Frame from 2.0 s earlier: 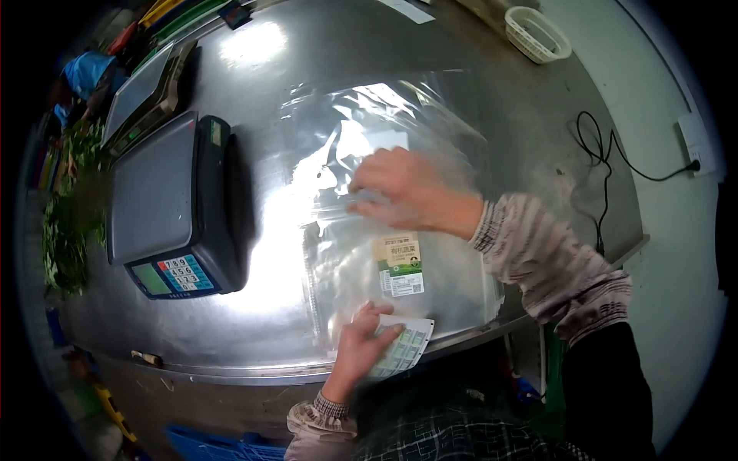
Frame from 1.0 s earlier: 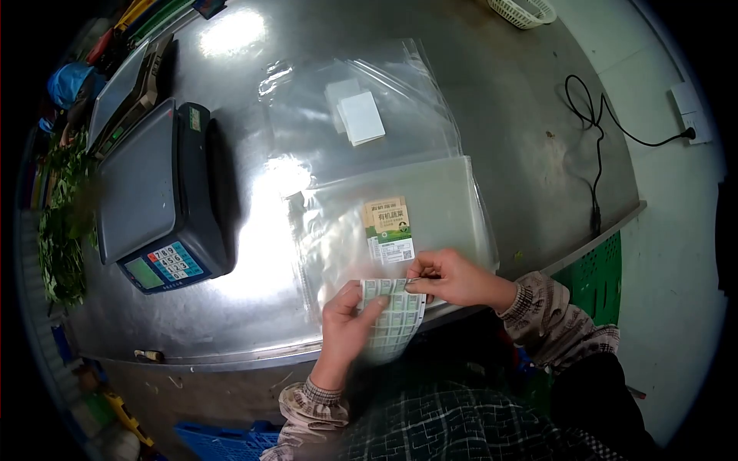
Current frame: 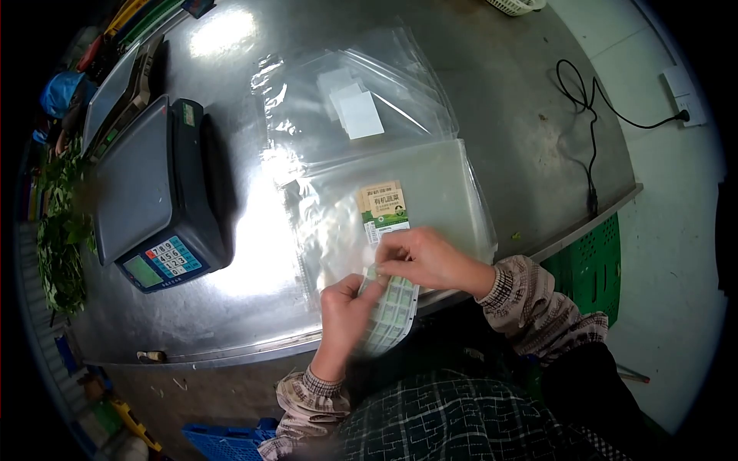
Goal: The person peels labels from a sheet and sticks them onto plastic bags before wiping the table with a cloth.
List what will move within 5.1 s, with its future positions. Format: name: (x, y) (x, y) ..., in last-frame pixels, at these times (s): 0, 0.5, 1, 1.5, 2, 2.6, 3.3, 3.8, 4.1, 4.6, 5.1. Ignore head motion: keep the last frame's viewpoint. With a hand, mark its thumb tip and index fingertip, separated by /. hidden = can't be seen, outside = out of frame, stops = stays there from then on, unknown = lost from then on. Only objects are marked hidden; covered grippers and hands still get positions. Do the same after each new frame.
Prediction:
clear labelled plastic bag: (384, 214) (384, 214) (384, 214) (350, 92) (348, 102) (348, 102) hidden hidden hidden hidden hidden
clear labelled plastic bag: hidden hidden hidden (383, 214) (381, 218) (380, 209) (351, 104) hidden hidden hidden hidden
clear labelled plastic bag: hidden hidden hidden hidden hidden hidden (381, 217) (343, 107) (351, 114) (351, 114) hidden
clear labelled plastic bag: hidden hidden hidden hidden hidden hidden hidden (382, 217) (382, 217) (381, 214) (344, 109)
left hand: (381, 279)/(377, 292) (378, 292)/(371, 288) (382, 298)/(379, 286) (383, 294)/(376, 291) (386, 308)/(383, 295) (390, 303)/(387, 292) (384, 299)/(380, 285) (384, 297)/(382, 288) (385, 300)/(384, 287) (389, 297)/(388, 284) (360, 269)/(367, 270)
right hand: (385, 270)/(387, 264) (403, 237)/(406, 238) (401, 261)/(411, 243) (407, 25)/(420, 38) (394, 269)/(396, 250) (384, 137)/(385, 132) (397, 262)/(395, 238) (369, 41)/(374, 24) (396, 203)/(398, 171) (386, 196)/(394, 201) (351, 130)/(360, 116)

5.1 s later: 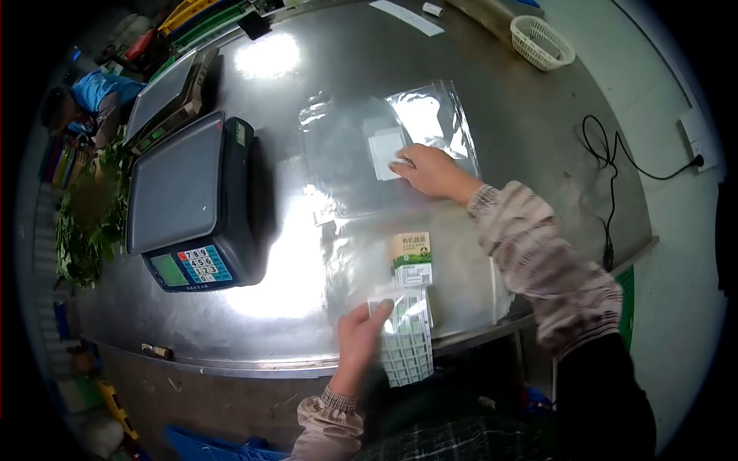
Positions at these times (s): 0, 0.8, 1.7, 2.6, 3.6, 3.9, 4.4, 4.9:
sheet of small green labels: (404, 337) (406, 345) (396, 351) (398, 356) (401, 357) (413, 374) (404, 358) (407, 352)
clear labelled plastic bag: hidden hidden hidden hidden (410, 260) (411, 258) (393, 154) (393, 154)
left hand: (388, 304)/(394, 306) (401, 314)/(398, 312) (399, 329)/(396, 313) (402, 337)/(398, 321) (402, 338)/(401, 325) (414, 364)/(413, 350) (406, 341)/(403, 330) (410, 331)/(409, 319)
right hand: (393, 176)/(402, 164) (401, 307)/(401, 295) (434, 264)/(447, 255) (422, 255)/(438, 236) (427, 255)/(434, 236) (414, 295)/(418, 290) (408, 251)/(411, 228) (418, 250)/(422, 250)

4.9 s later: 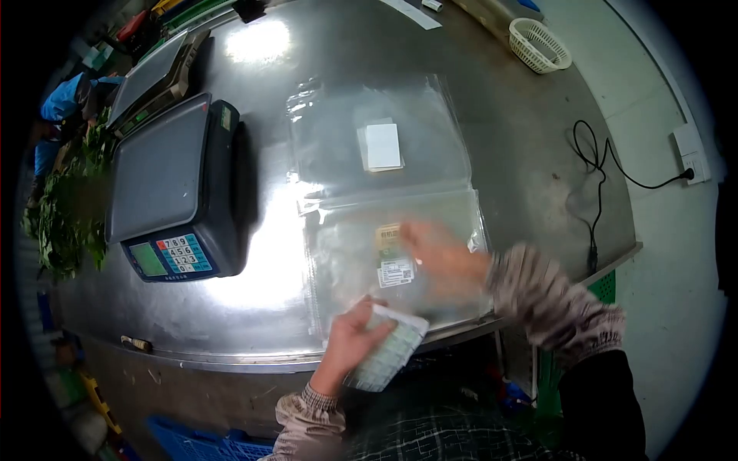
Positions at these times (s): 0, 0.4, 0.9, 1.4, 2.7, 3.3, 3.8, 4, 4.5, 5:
sheet of small green labels: (391, 348) (385, 331) (387, 335) (385, 339) (385, 352) (410, 372) (393, 354) stops
clear labelled plastic bag: (394, 255) (403, 192) (403, 192) (403, 192) hidden hidden hidden hidden hidden hidden
clear labelled plastic bag: hidden hidden hidden hidden (394, 259) (394, 255) (377, 147) (377, 147) hidden hidden
clear labelled plastic bag: hidden hidden hidden hidden hidden hidden (396, 252) (396, 252) (381, 142) (384, 151)
left hand: (395, 327)/(393, 315) (371, 300)/(373, 294) (381, 313)/(379, 304) (383, 306)/(377, 313) (389, 330)/(386, 321) (405, 365)/(396, 354) (394, 333)/(390, 323) (395, 331)/(392, 320) (395, 334)/(393, 324) (394, 331)/(389, 319)
right hand: (404, 245)/(409, 245) (386, 304)/(383, 287) (383, 299)/(382, 288) (380, 288)/(386, 282) (420, 151)/(429, 160) (400, 288)/(407, 283) (389, 251)/(397, 228) (414, 258)/(420, 235) (438, 95)/(445, 100) (416, 259)/(417, 239)

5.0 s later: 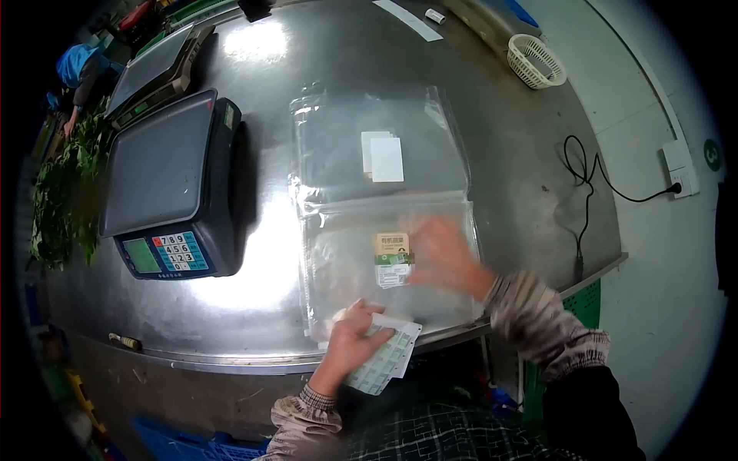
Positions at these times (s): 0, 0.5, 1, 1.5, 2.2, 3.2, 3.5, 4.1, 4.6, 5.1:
sheet of small green labels: (386, 354) (391, 345) (392, 335) (395, 338) (395, 351) (387, 350) stops
clear labelled plastic bag: (393, 260) (397, 163) (386, 158) (386, 158) (386, 158) hidden hidden hidden hidden hidden
clear labelled plastic bag: hidden (394, 260) (394, 260) (394, 260) (394, 260) (391, 156) (386, 154) hidden hidden hidden
clear labelled plastic bag: hidden hidden hidden hidden hidden (393, 259) (393, 259) (393, 155) (387, 157) hidden
clear labelled plastic bag: hidden hidden hidden hidden hidden hidden hidden (394, 259) (393, 259) (396, 168)
left hand: (389, 333)/(385, 322) (391, 313)/(391, 306) (383, 313)/(385, 304) (393, 321)/(390, 310) (396, 327)/(387, 323) (388, 338)/(388, 322) stops
right hand: (411, 265)/(414, 245) (438, 105)/(442, 104) (398, 306)/(392, 293) (391, 312)/(389, 298) (395, 313)/(399, 309) (456, 92)/(455, 96) (398, 260)/(419, 242) (440, 113)/(443, 114) (398, 308)/(403, 286) (440, 110)/(442, 105)

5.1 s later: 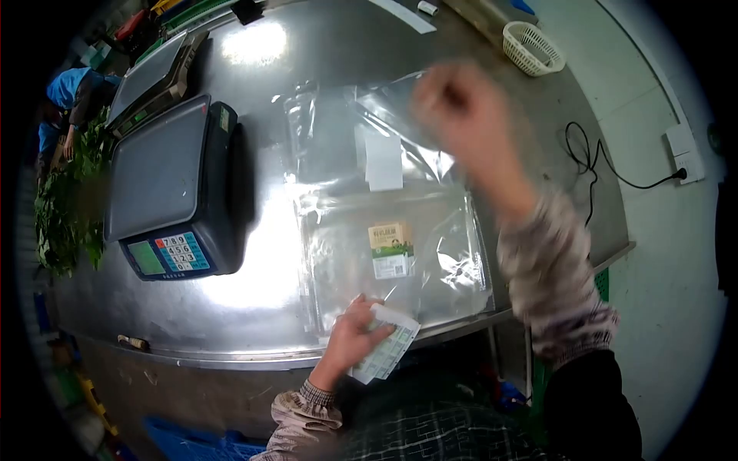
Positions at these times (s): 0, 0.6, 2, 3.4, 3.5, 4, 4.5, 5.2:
sheet of small green labels: (386, 343) (405, 370) (391, 334) (380, 348) (401, 365) (383, 349) (406, 366) (386, 348)
clear labelled plastic bag: (390, 250) (387, 252) (373, 150) (373, 150) (373, 150) hidden hidden hidden
clear labelled plastic bag: hidden hidden (390, 252) (390, 251) (390, 249) (374, 154) (374, 154) hidden
clear labelled plastic bag: hidden hidden hidden hidden hidden (391, 249) (394, 250) (380, 150)
left hand: (389, 331)/(387, 318) (408, 361)/(405, 352) (385, 317)/(376, 317) (384, 333)/(378, 321) (394, 362)/(392, 349) (386, 327)/(376, 320) (396, 355)/(394, 342) (390, 327)/(385, 317)
right hand: (419, 98)/(422, 93) (391, 282)/(396, 276) (397, 303)/(391, 294) (388, 298)/(398, 284) (387, 292)/(395, 287) (387, 250)/(397, 241) (397, 293)/(393, 279) (397, 165)/(397, 146)

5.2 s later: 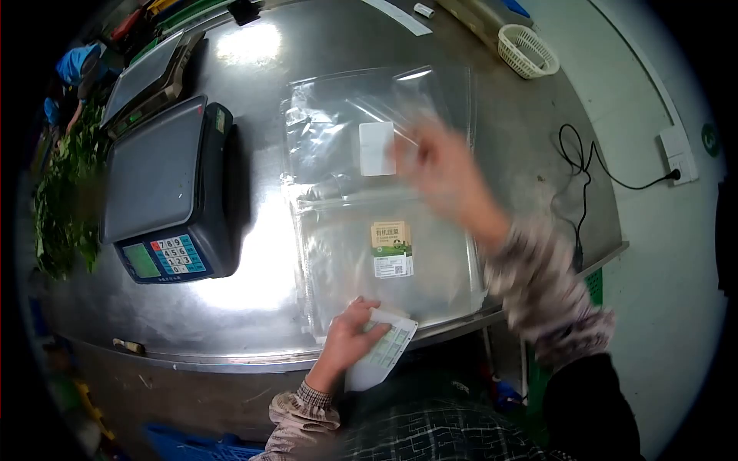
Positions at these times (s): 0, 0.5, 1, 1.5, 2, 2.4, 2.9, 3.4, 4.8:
sheet of small green labels: (384, 349) (388, 349) (384, 349) (383, 346) (393, 335) (389, 321) (392, 326) (388, 344) (375, 351)
clear labelled plastic bag: (391, 249) (390, 251) (381, 151) (391, 174) hidden hidden hidden hidden hidden
clear labelled plastic bag: hidden hidden (393, 250) (391, 251) (393, 158) (376, 154) stops
left hand: (387, 328)/(382, 318) (392, 338)/(389, 324) (387, 326)/(376, 322) (388, 331)/(387, 317) (387, 308)/(387, 299) (369, 291)/(372, 286) (384, 304)/(383, 300) (392, 308)/(373, 314) (380, 330)/(376, 322)
right hand: (395, 168)/(395, 149) (391, 296)/(397, 280) (405, 113)/(411, 102) (396, 291)/(397, 274) (389, 59)/(401, 65) (381, 267)/(380, 243) (395, 293)/(386, 277) (383, 307)/(389, 298) (397, 259)/(405, 259)

